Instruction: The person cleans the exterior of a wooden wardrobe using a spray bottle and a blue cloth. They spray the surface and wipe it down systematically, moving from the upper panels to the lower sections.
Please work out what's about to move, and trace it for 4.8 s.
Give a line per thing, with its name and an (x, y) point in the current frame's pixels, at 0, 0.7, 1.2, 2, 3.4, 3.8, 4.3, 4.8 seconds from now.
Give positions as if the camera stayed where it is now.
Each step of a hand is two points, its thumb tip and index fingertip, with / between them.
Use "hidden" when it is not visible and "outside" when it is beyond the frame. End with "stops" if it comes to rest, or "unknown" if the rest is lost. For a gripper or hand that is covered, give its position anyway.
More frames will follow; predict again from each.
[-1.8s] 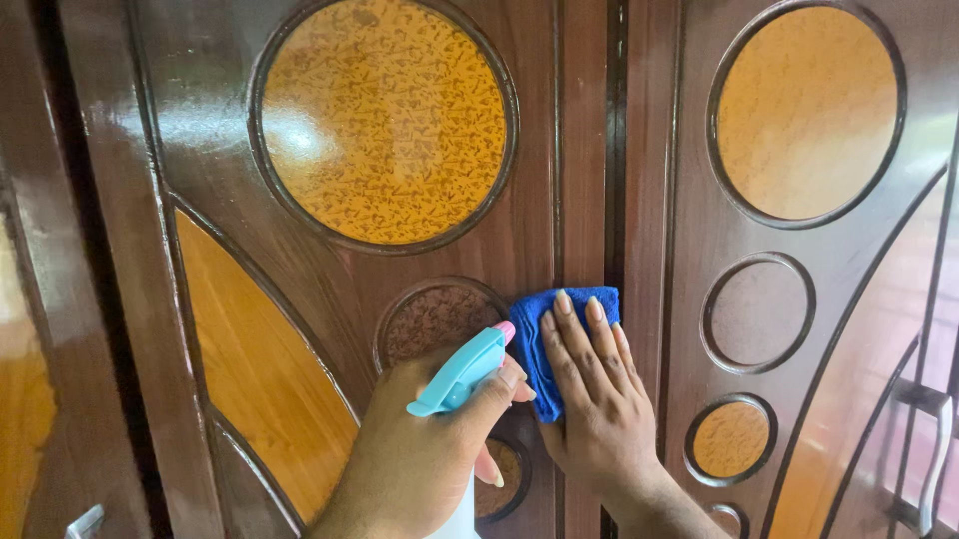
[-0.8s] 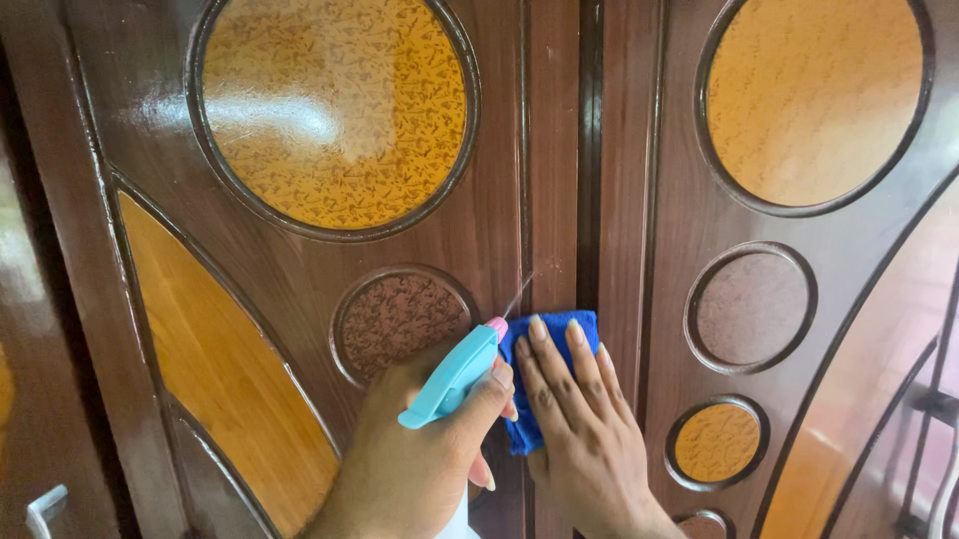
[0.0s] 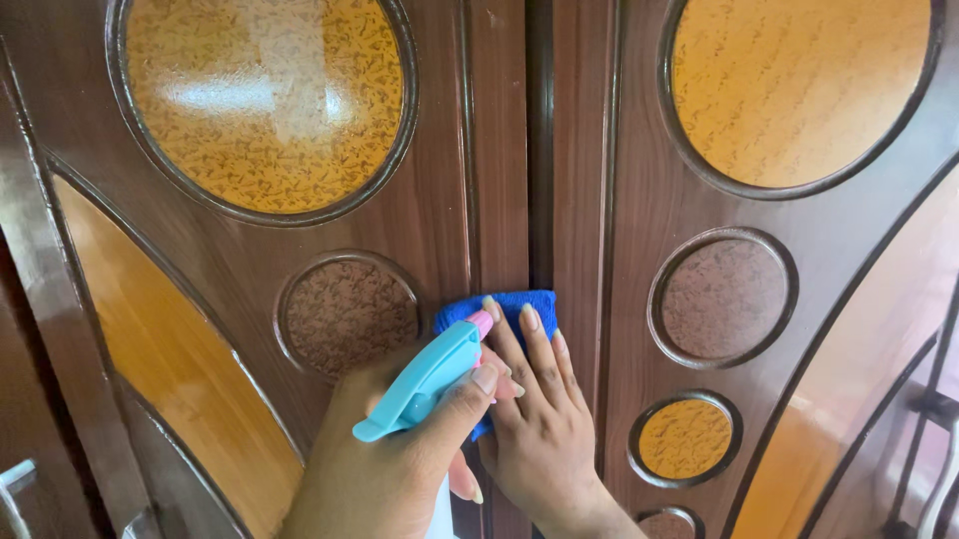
spray bottle with turquoise head: (426, 386) (417, 406) (375, 452) (343, 472) outside outside outside (367, 537)
folded blue cloth: (498, 347) (506, 444) (503, 398) (498, 375) (503, 525) stops
left hand: (483, 368)/(498, 342) (466, 389)/(489, 376) (422, 438)/(445, 432) (383, 456)/(410, 457) (442, 534)/(457, 508) (447, 530)/(465, 521) (410, 524)/(432, 521) (413, 514)/(438, 514)
right hand: (484, 397)/(481, 339) (501, 472)/(492, 422) (497, 444)/(497, 371) (494, 415)/(487, 346) outside/(490, 501) outside/(489, 504) outside/(499, 503) outside/(501, 501)

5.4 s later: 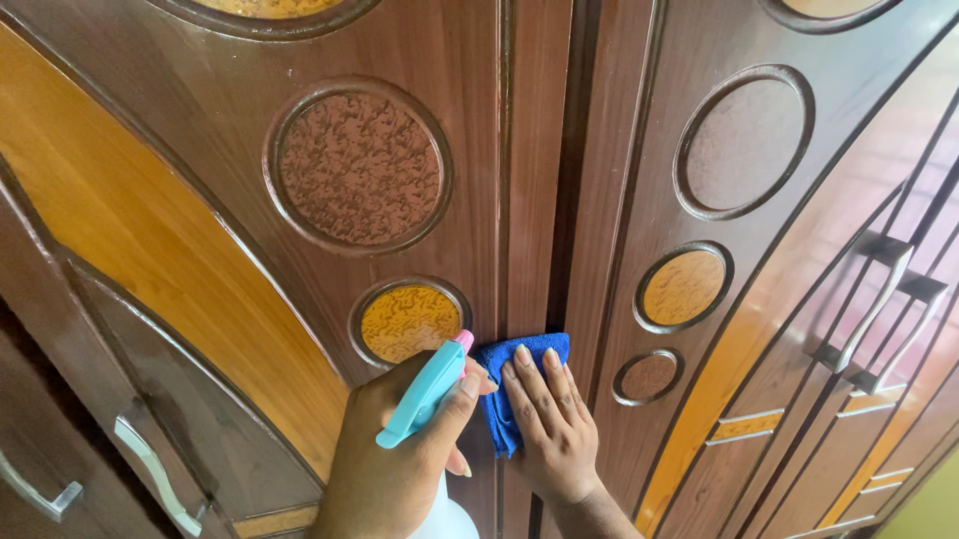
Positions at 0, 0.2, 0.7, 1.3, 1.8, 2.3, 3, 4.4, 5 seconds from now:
spray bottle with turquoise head: (427, 397) (436, 394) (462, 386) (477, 362) (499, 365) (533, 352) (534, 345) (576, 126) (562, 46)
folded blue cloth: (518, 385) (520, 385) (524, 326) (529, 311) (542, 366) (596, 324) (613, 181) (640, 63) (651, 69)
left hand: (469, 377)/(481, 359) (483, 369)/(491, 345) (510, 360)/(514, 342) (528, 336)/(519, 301) (551, 336)/(553, 334) (587, 331)/(574, 306) (588, 319)/(585, 303) (652, 114)/(635, 114) (648, 39)/(633, 48)
right hand: (512, 408)/(508, 366) (514, 415)/(507, 363) (513, 360)/(512, 300) (524, 339)/(513, 288) (545, 391)/(533, 353) (586, 358)/(582, 302) (617, 228)/(605, 144) (615, 115)/(629, 14) (634, 136)/(639, 15)

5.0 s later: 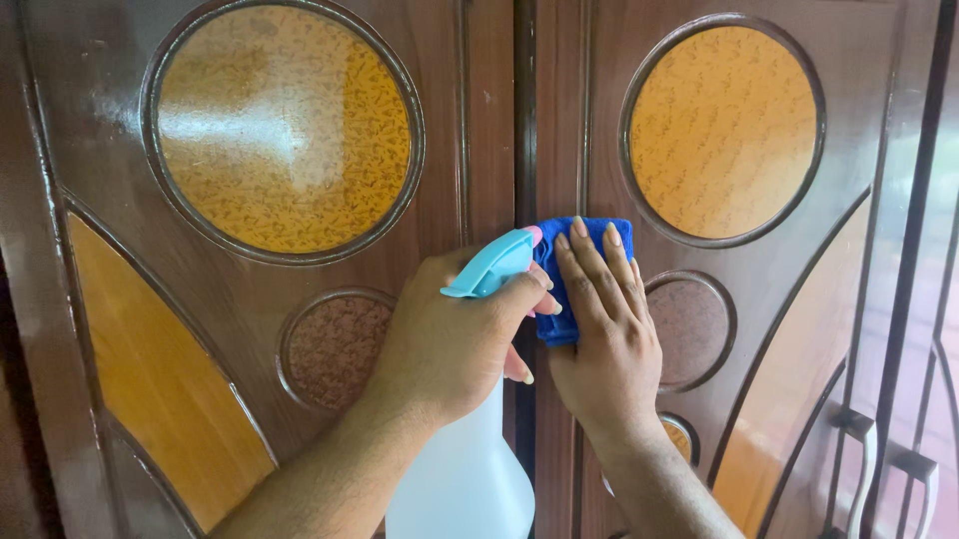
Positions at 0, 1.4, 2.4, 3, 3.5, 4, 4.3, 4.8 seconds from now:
spray bottle with turquoise head: (489, 274) (493, 191) (536, 142) (564, 127) (586, 117) (619, 142) (606, 158) (576, 182)
folded blue cloth: (577, 274) (581, 165) (592, 209) (605, 102) (640, 31) (658, 121) (663, 172) (652, 212)
left hand: (540, 277)/(547, 271) (547, 195)/(543, 181) (600, 148)/(585, 124) (628, 137)/(607, 127) (652, 120)/(622, 111) (692, 141)/(655, 125) (665, 158)/(642, 143) (634, 182)/(610, 162)
right hand: (573, 320)/(560, 241) (602, 209)/(570, 126) (599, 254)/(578, 189) (592, 161)/(593, 67) (651, 89)/outside (650, 179)/(649, 89) (675, 219)/(651, 138) (669, 261)/(643, 178)

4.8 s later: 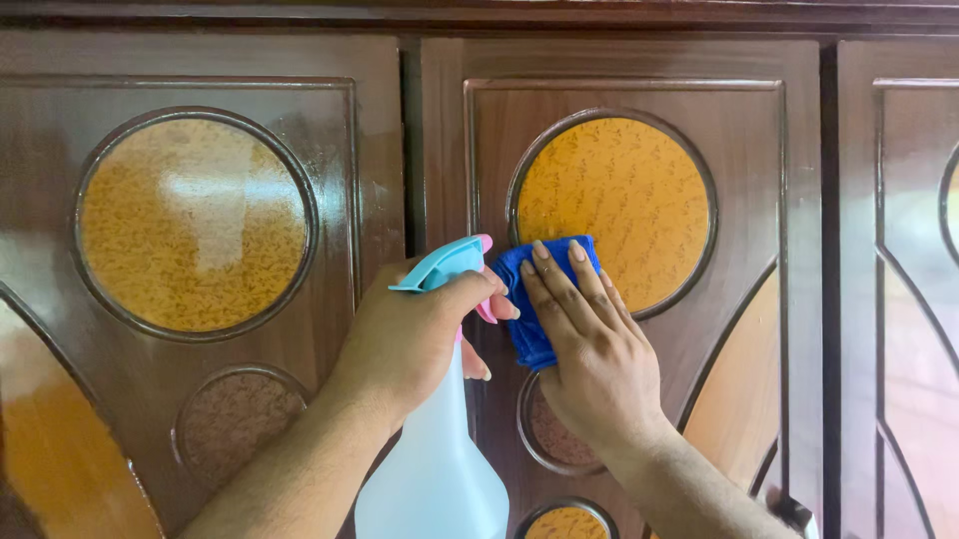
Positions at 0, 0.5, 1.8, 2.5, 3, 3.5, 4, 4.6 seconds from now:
spray bottle with turquoise head: (447, 273) (420, 301) (436, 374) (448, 419) (452, 443) (438, 459) (434, 472) (483, 499)
folded blue cloth: (542, 295) (532, 248) (547, 346) (558, 440) (548, 381) (534, 368) (520, 485) (580, 527)
left hand: (487, 277)/(493, 250) (457, 310)/(476, 279) (480, 369)/(499, 341) (490, 413)/(506, 403) (494, 444)/(510, 409) (483, 450)/(497, 448) (475, 466)/(492, 459) (524, 494)/(537, 501)
right hand: (566, 343)/(527, 264) (552, 292)/(520, 211) (562, 394)/(532, 315) (575, 486)/(544, 409) (565, 436)/(536, 348) (553, 418)/(522, 339) (516, 530)/(496, 463) outside/(565, 499)

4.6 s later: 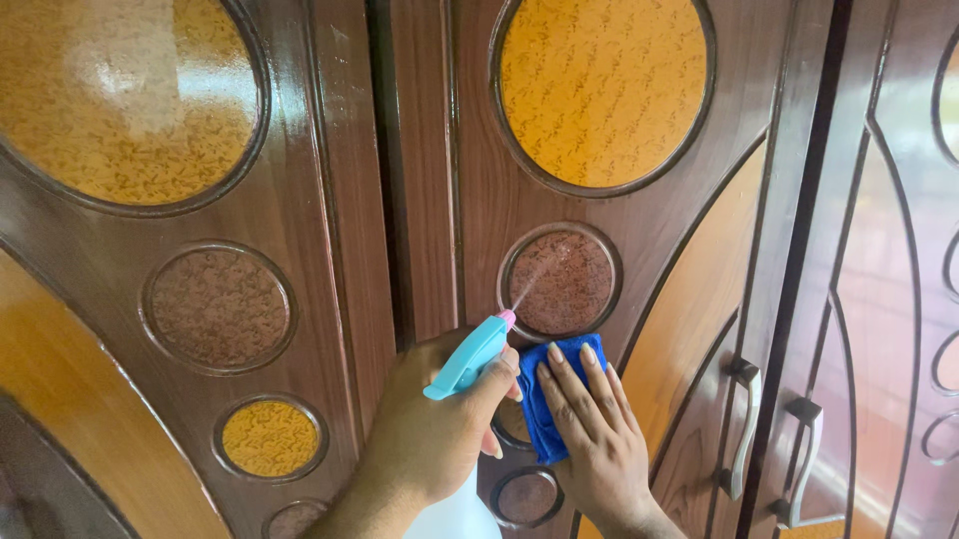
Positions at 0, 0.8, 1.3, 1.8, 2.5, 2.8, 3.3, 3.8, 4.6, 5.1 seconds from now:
spray bottle with turquoise head: (469, 362) (512, 360) (548, 362) (566, 358) (575, 358) (583, 362) (613, 360) (625, 360) (612, 372) (600, 389)
folded blue cloth: (557, 391) (596, 281) (616, 363) (635, 331) (670, 286) (666, 337) (666, 375) (687, 301) (673, 373) (666, 340)
left hand: (510, 355)/(521, 363) (555, 348)/(562, 364) (588, 359)/(595, 337) (615, 345)/(614, 330) (625, 340)/(627, 341) (632, 352)/(630, 340) (652, 355)/(656, 357) (675, 345)/(654, 334) (664, 361)/(661, 349) (649, 376)/(648, 383)
right hand: (551, 433)/(546, 367) (600, 324)/(586, 248) (612, 399)/(606, 338) (626, 367)/(629, 302) (667, 323)/(667, 256) (665, 372)/(663, 310) (660, 409)/(657, 350) (686, 339)/(684, 269) (675, 403)/(665, 342) (676, 381)/(664, 310)

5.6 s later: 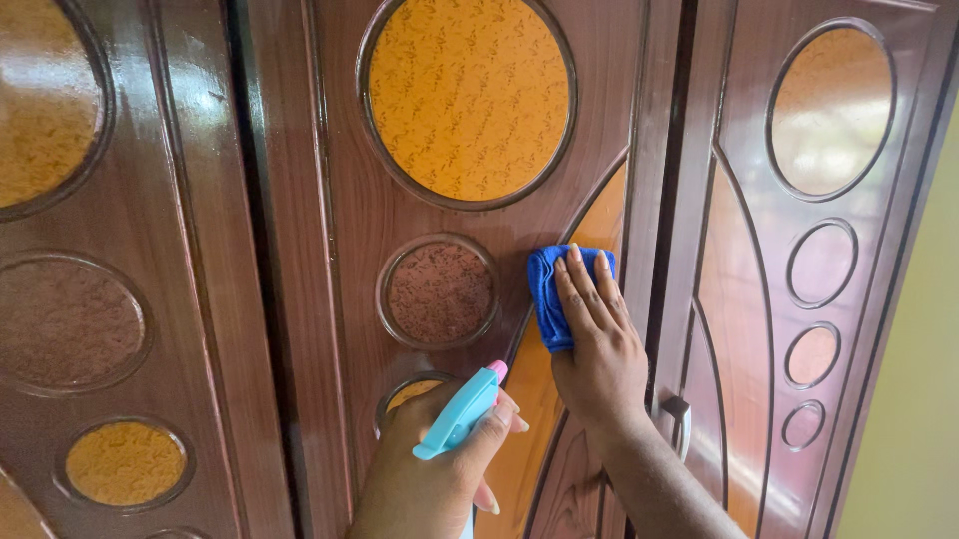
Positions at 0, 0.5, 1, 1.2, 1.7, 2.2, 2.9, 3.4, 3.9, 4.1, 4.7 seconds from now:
spray bottle with turquoise head: (460, 416) (474, 409) (497, 398) (495, 397) (491, 396) (497, 409) (511, 415) (503, 427) (480, 458) (477, 469) (479, 484)
folded blue cloth: (566, 292) (570, 304) (570, 307) (570, 305) (569, 306) (571, 348) (574, 348) (590, 307) (584, 335) (576, 342) (537, 419)
left hand: (503, 396)/(508, 385) (514, 395)/(520, 390) (542, 381)/(540, 385) (535, 379)/(533, 379) (527, 384)/(535, 385) (533, 398)/(534, 389) (556, 394)/(553, 399) (549, 395)/(545, 398) (520, 433)/(518, 430) (509, 445)/(507, 439) (507, 465)/(502, 447)
right hand: (570, 324)/(560, 260) (568, 337)/(563, 277) (555, 339)/(563, 280) (551, 331)/(562, 279) (558, 331)/(559, 280) (557, 371)/(560, 321) (568, 373)/(568, 320) (579, 340)/(584, 278) (585, 370)/(577, 308) (569, 376)/(566, 315) (533, 444)/(526, 397)

